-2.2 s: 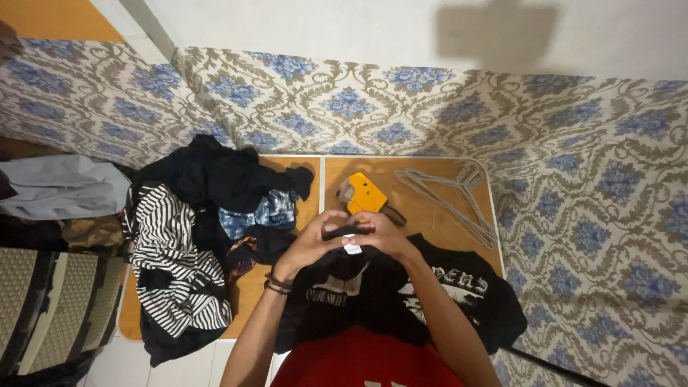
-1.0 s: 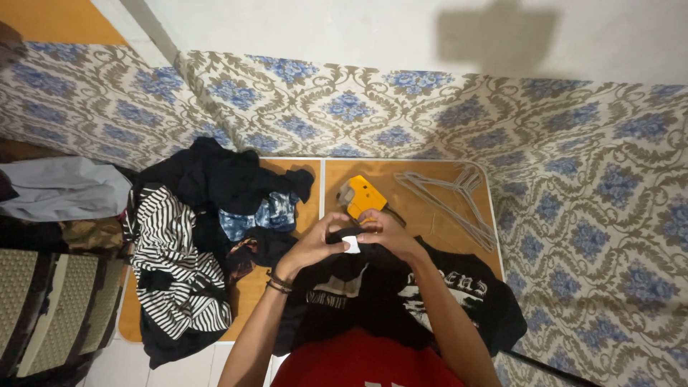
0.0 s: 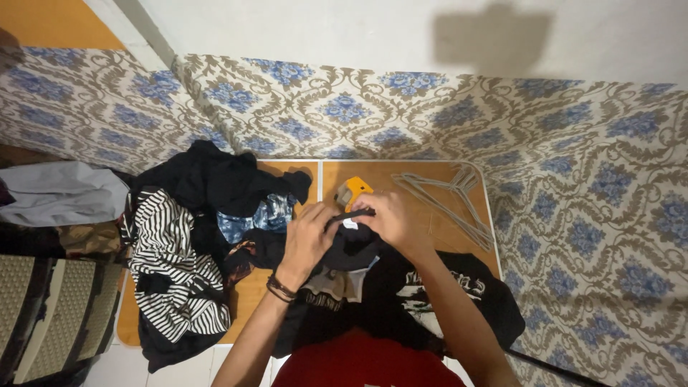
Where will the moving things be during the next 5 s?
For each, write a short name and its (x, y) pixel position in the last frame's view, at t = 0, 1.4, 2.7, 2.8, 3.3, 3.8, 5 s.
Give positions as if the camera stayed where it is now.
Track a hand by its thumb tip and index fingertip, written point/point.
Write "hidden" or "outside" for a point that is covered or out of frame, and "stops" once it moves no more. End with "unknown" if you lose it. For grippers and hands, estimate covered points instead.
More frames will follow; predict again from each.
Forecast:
black T-shirt with blue 1989 print: (331, 277) (332, 276) (347, 271) stops
white wire hanger: hidden hidden (457, 201) (455, 203) (450, 204) (445, 209) (445, 203)
left hand: (336, 225)/(335, 215) (335, 226)/(334, 222) (353, 236)/(351, 224) (354, 235)/(354, 228) (354, 233)/(356, 228) (355, 235)/(357, 232) (355, 239)/(357, 235)
right hand: (352, 220)/(354, 208) (368, 227)/(368, 216) (460, 219)/(469, 207) (458, 218)/(468, 205) (460, 218)/(469, 211) (449, 207)/(457, 204) (444, 218)/(449, 224)

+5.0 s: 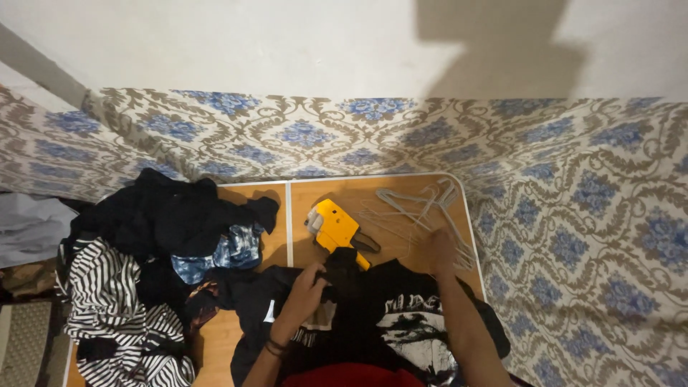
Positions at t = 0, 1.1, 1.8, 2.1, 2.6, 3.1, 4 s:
black T-shirt with blue 1989 print: (315, 312) (302, 326) (305, 318) (305, 324) (292, 345) (282, 345) (276, 344)
white wire hanger: (421, 220) (414, 234) (414, 236) (422, 242) (402, 232) (394, 235) (431, 217)
left hand: (322, 278)/(324, 272) (331, 287)/(325, 275) (332, 260)/(330, 255) (328, 250)/(326, 248) (317, 261)/(320, 259) (289, 254)/(289, 257) (276, 246)/(279, 253)
right hand: (421, 237)/(427, 242) (418, 245)/(420, 235) (429, 251)/(423, 261) (437, 246)/(435, 246) (405, 228)/(401, 234) (393, 233)/(394, 239) (436, 210)/(420, 214)

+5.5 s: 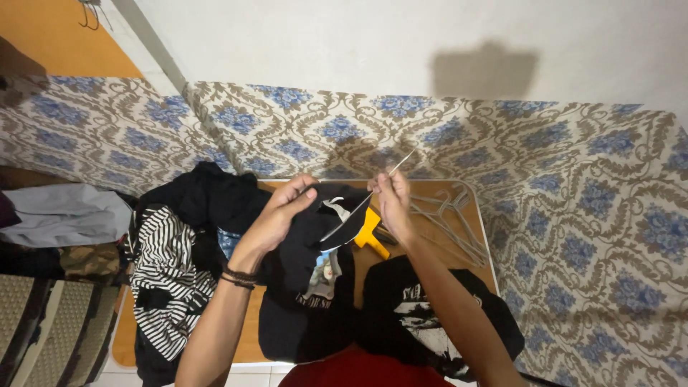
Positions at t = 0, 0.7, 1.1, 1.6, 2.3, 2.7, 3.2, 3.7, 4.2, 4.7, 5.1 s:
black T-shirt with blue 1989 print: (316, 271) (329, 256) (340, 253) (343, 263) (341, 265) (344, 259) (349, 249) (349, 246) (339, 282) (342, 278) (336, 296)
white wire hanger: (374, 193) (376, 191) (372, 192) (362, 210) (340, 216) (368, 174) (386, 163) (345, 162) (335, 242) (339, 203) (342, 224)
left hand: (314, 192)/(320, 190) (289, 196)/(292, 191) (280, 196)/(280, 186) (302, 194)/(309, 187) (232, 239)/(246, 218) (235, 214)/(210, 189) (254, 208)/(245, 182) (277, 200)/(272, 197) (283, 277)/(272, 288) (276, 266)/(294, 281) (311, 292)/(322, 304)
right hand: (381, 173)/(381, 178) (391, 178)/(394, 186) (387, 183)/(391, 191) (350, 214)/(359, 216) (324, 217)/(336, 219) (356, 167)/(363, 178) (374, 161)/(382, 164) (382, 191)/(380, 190) (389, 253)/(391, 253) (385, 221)/(387, 216) (377, 238)/(380, 235)

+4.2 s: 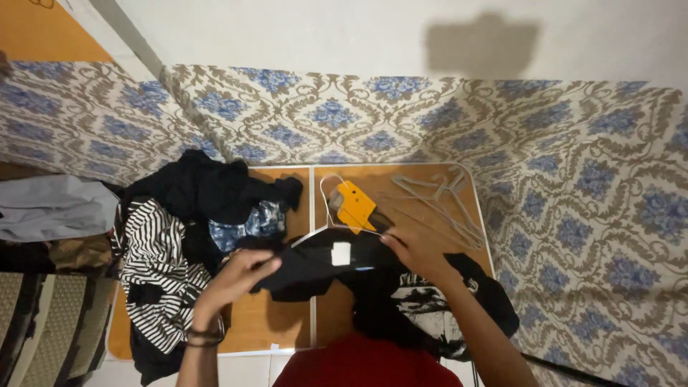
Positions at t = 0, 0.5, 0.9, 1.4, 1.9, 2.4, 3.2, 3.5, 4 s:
black T-shirt with blue 1989 print: (335, 267) (338, 261) (334, 279) (330, 286) (385, 300) (437, 330) (427, 307) (421, 312) (424, 317)
black long-sleeve shirt with white gothic lettering: (432, 302) (432, 302) (432, 302) (432, 302) (432, 302) (432, 302) (432, 302) (507, 280) (474, 265)
white wire hanger: (330, 226) (332, 185) (337, 207) (337, 189) (394, 221) (450, 243) (416, 256) (410, 262) (404, 284)
left hand: (278, 263)/(267, 274) (271, 252)/(290, 266) (309, 276)/(320, 287) (335, 298)/(345, 305) (324, 346)/(334, 350) (393, 336)/(401, 337) (395, 267)/(375, 242) (393, 269)/(387, 269) (389, 288)/(383, 289)
right hand: (385, 236)/(387, 236) (380, 203)/(382, 198) (373, 220)/(376, 217) (376, 210)/(378, 208) (431, 233)/(436, 233) (483, 261)/(486, 258) (454, 277)/(457, 274) (452, 250)/(452, 248) (452, 256)/(453, 252)

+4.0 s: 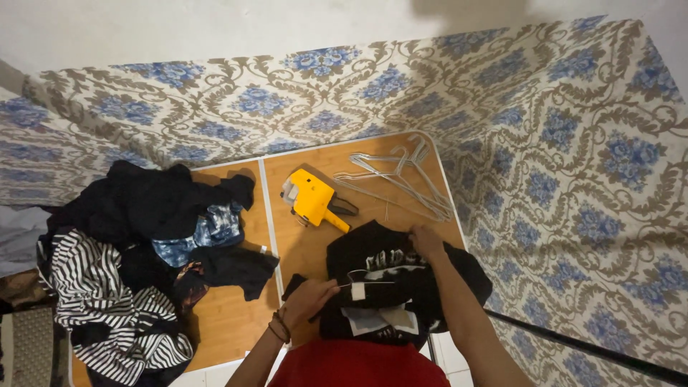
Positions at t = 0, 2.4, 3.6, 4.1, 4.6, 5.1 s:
black T-shirt with blue 1989 print: (376, 314) (389, 342) (382, 291) (385, 298) (379, 296) (379, 296)
black long-sleeve shirt with white gothic lettering: (414, 260) (650, 325) (397, 235) (539, 197) (418, 226) (262, 319)
white wire hanger: (354, 282) (395, 269) hidden (390, 234) hidden hidden
white wire hanger: hidden hidden hidden hidden (395, 136) (352, 185)
left hand: (338, 290)/(333, 290) (366, 284)/(364, 284) (375, 235)/(378, 233) (381, 240)/(382, 243) (330, 224)/(320, 211) (233, 233)/(218, 206)
right hand: (410, 236)/(412, 231) outside (416, 181)/(412, 181) outside/(673, 73) (463, 153)/(454, 148) (443, 212)/(430, 201)

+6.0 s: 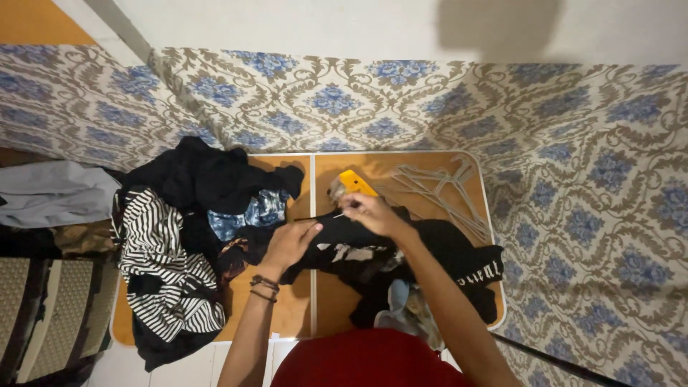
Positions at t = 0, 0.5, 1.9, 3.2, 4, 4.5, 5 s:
white wire hanger: (349, 212) (359, 223) (412, 230) (382, 214) (413, 203) (419, 206) (414, 208)
left hand: (319, 226)/(316, 224) (278, 230)/(277, 226) (313, 222)/(298, 217) (325, 205)/(331, 210) (321, 194)/(312, 207) (317, 208)/(314, 203) (313, 211)/(311, 203)
right hand: (346, 216)/(345, 209) (361, 222)/(360, 228) (430, 171)/(413, 167) (413, 197)/(413, 201) (452, 204)/(457, 209) (460, 202)/(469, 210) (452, 201)/(465, 208)

